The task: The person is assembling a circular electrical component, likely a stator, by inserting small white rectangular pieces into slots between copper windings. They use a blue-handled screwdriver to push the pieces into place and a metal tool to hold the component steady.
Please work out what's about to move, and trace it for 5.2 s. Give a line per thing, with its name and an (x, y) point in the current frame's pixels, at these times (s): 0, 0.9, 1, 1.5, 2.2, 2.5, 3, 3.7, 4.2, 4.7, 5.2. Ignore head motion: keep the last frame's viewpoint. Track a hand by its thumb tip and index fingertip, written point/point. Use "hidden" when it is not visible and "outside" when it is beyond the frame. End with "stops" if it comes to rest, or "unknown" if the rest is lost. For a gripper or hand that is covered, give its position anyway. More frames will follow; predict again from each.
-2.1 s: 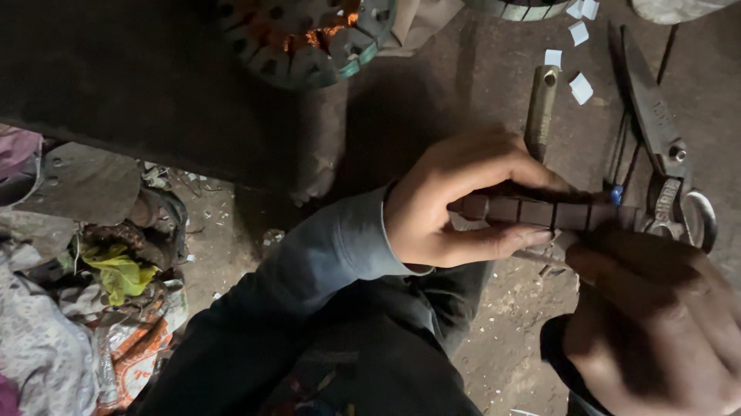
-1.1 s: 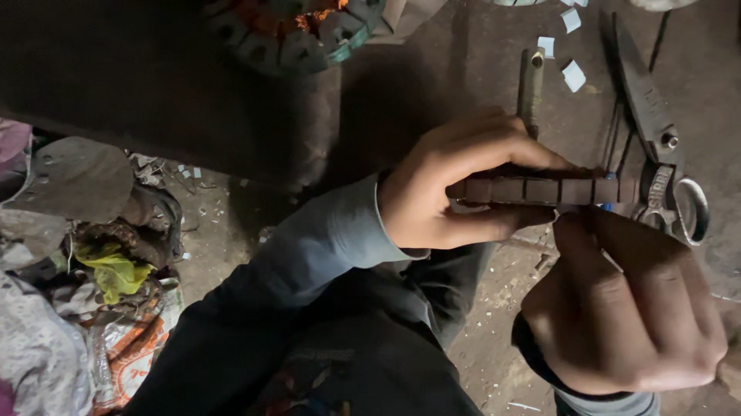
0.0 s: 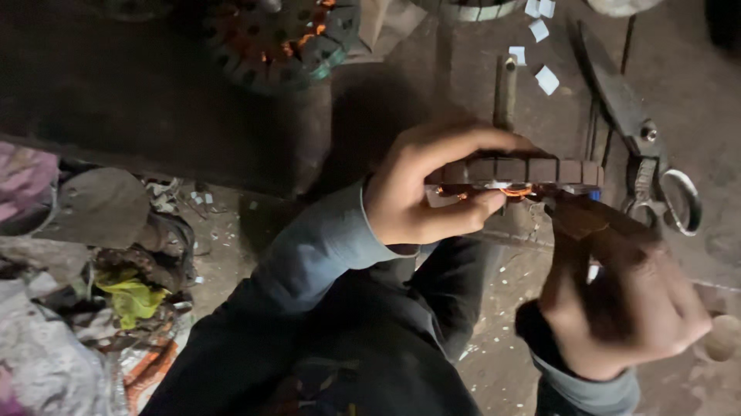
copper-wound stator with metal shaft: (513, 173) (522, 188) (519, 194) (501, 195) (506, 206) (511, 212) (514, 211) (509, 217) (519, 215) (519, 224) (511, 196)
small white insulation piece: (548, 206) (551, 215) (547, 220) (560, 219) (541, 233) (541, 239) (542, 238) (533, 247) (550, 248) (531, 258) (582, 235)
left hand: (490, 203)/(516, 148) (494, 218)/(522, 175) (495, 220)/(525, 177) (490, 221)/(523, 176) (491, 235)/(526, 186) (497, 240)/(533, 191) (495, 239)/(532, 191) (497, 239)/(537, 200) (487, 236)/(529, 193) (492, 239)/(530, 205) (509, 230)/(517, 168)
right hand: (579, 225)/(582, 215) (582, 242)/(579, 216) (583, 247)/(576, 215) (558, 242)/(565, 227) (559, 267)/(566, 245) (565, 268)/(570, 253) (568, 255)/(560, 236) (565, 273)/(567, 259) (549, 259)/(563, 253) (559, 266)/(568, 266) (580, 233)/(604, 251)

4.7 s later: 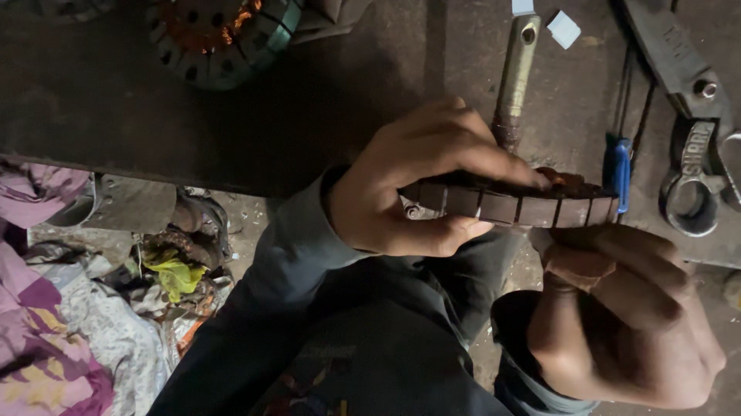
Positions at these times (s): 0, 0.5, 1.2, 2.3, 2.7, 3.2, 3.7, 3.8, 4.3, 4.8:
copper-wound stator with metal shaft: (509, 206) (498, 171) (549, 164) (535, 141) (548, 153) (564, 158) (569, 176) (568, 178) (571, 184) (570, 178)
small white insulation piece: (540, 239) (596, 212) (673, 108) (657, 112) (665, 116) (636, 173) (612, 221) (596, 222) (629, 237) (591, 225)
left hand: (478, 227)/(522, 180) (503, 211)/(500, 135) (520, 175)/(514, 129) (528, 166)/(560, 150) (514, 157)/(561, 152) (538, 179)/(566, 169) (550, 202)/(576, 192) (552, 204)/(576, 193) (554, 207)/(581, 203) (546, 203)/(569, 191)
right hand: (575, 248)/(586, 247) (593, 210)/(628, 231) (699, 123)/outside (693, 120)/(727, 140) (705, 128)/outside (700, 247)/outside (628, 250)/(635, 258) (619, 245)/(630, 256) (664, 255)/(672, 266) (620, 239)/(626, 240)

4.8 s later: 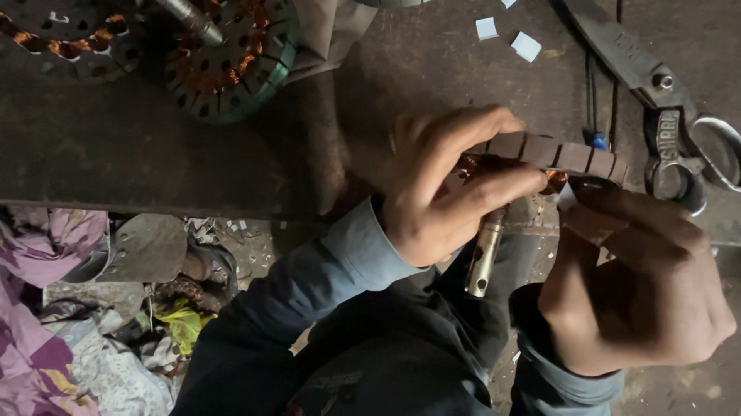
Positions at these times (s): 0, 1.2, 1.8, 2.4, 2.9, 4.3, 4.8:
copper-wound stator with metal shaft: (542, 161) (562, 151) (547, 147) (564, 160) (579, 170) (516, 108) (517, 123)
blue-handled screwdriver: (597, 140) (597, 140) (597, 140) hidden hidden (637, 163) outside
small white insulation piece: (566, 196) hidden hidden hidden hidden (562, 223) (562, 223)
left hand: (528, 188)/(541, 169) (547, 178)/(538, 160) (562, 172)/(571, 122) (570, 196)/(585, 83) (566, 214)/(601, 122) (533, 143)/(519, 69) (547, 156)/(526, 92)
right hand: (592, 205)/(596, 203) (622, 226)/(598, 198) (613, 211)/(601, 198) (621, 216)/(617, 208) (614, 227)/(614, 219) (627, 189)/(672, 181) (659, 171)/(684, 163)

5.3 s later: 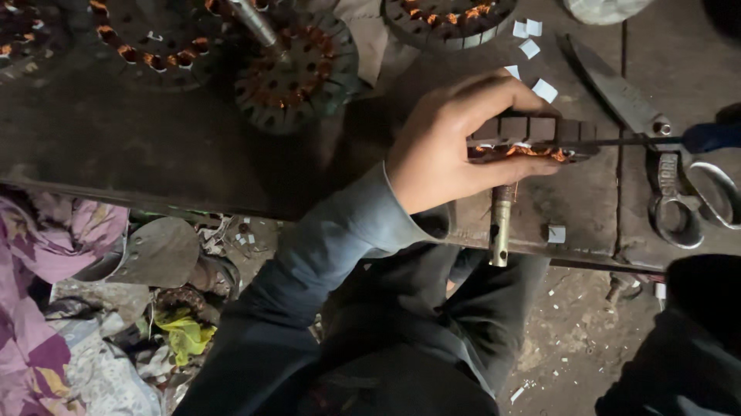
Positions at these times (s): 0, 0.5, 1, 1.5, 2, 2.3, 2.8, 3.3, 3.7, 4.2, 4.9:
blue-handled screwdriver: (695, 139) (605, 142) (627, 166) (632, 164) stops
small white insulation piece: (557, 235) (557, 235) (557, 235) (557, 235) (567, 233) (571, 225) (580, 209) (570, 161) (550, 158) (544, 160) hidden
left hand: (548, 168)/(536, 110) (535, 172)/(528, 120) (546, 169)/(536, 122) (540, 174)/(528, 136) (539, 161)/(527, 123) (542, 166)/(526, 129) (537, 165)/(516, 126) (537, 164)/(514, 128) (532, 165)/(516, 121) (531, 169)/(510, 130) (527, 160)/(512, 119)
right hand: (619, 169)/(637, 159) (626, 165)/(644, 151) (617, 176)/(633, 161) (653, 210)/(673, 197) (586, 249)/(579, 223) (570, 270)/(568, 236) (600, 214)/(624, 205) (582, 167)/(617, 174) (579, 177)/(577, 168) (572, 168)/(571, 178) (581, 182)/(553, 165)

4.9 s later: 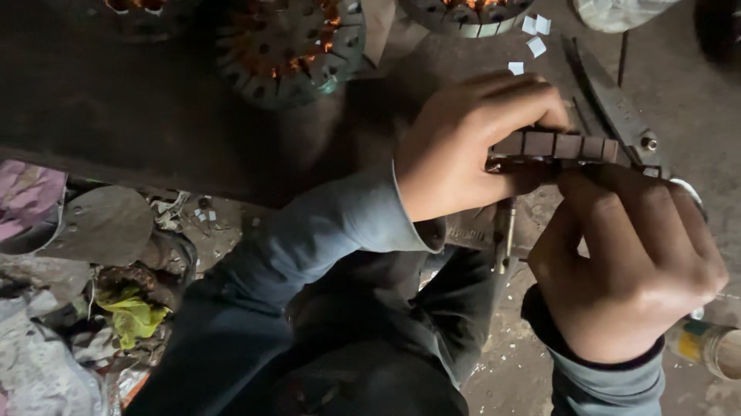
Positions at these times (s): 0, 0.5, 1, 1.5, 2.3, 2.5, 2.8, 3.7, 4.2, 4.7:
copper-wound stator with metal shaft: (542, 150) (553, 129) (549, 140) (556, 142) (548, 133) (547, 143) (559, 196) (565, 166) (572, 156) (562, 151)
blue-handled screwdriver: (581, 119) (581, 119) (581, 119) (581, 119) (581, 119) (581, 119) (581, 119) (661, 177) outside outside
left hand: (553, 176)/(552, 128) (544, 151)/(559, 101) (565, 172)/(567, 116) (548, 168)/(568, 118) (546, 169)/(559, 110) (568, 186)/(568, 124) (556, 219)/(568, 169) (567, 185)/(595, 134) (567, 183)/(598, 109) (559, 165)/(566, 109)
right hand: (604, 208)/(579, 185) (623, 189)/(595, 164) (619, 189)/(606, 179) (634, 187)/(603, 172) (604, 177)/(593, 159) (617, 189)/(622, 170) (541, 233)/(632, 152) (656, 223)/(695, 204) outside outside

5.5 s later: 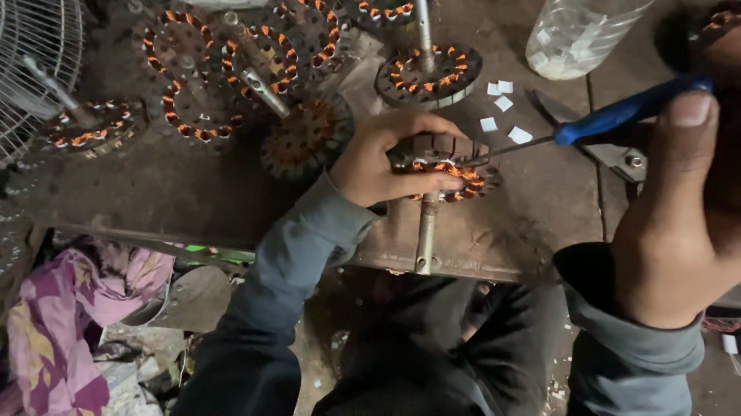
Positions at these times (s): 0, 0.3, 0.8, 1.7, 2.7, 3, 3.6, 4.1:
copper-wound stator with metal shaft: (442, 168) (439, 164) (438, 161) (437, 160) (429, 169) (427, 172) (428, 157) (420, 163)
blue-handled screwdriver: (585, 127) (548, 123) (519, 156) (614, 167) (630, 186) (634, 192) (529, 190) (529, 190)
left hand: (454, 185)/(457, 139) (452, 189)/(448, 133) (446, 181)/(448, 138) (440, 180)/(436, 140) (420, 170)/(417, 146) (426, 191)/(421, 154) (430, 174)/(423, 140) (423, 180)/(417, 143)
right hand: (677, 152)/(660, 120) (593, 111)/(587, 91) (565, 141)/(594, 117) (632, 186)/(630, 167) (393, 179)/(368, 156) (656, 205)/(661, 192) (524, 137)/(513, 106) (508, 123)/(490, 93)

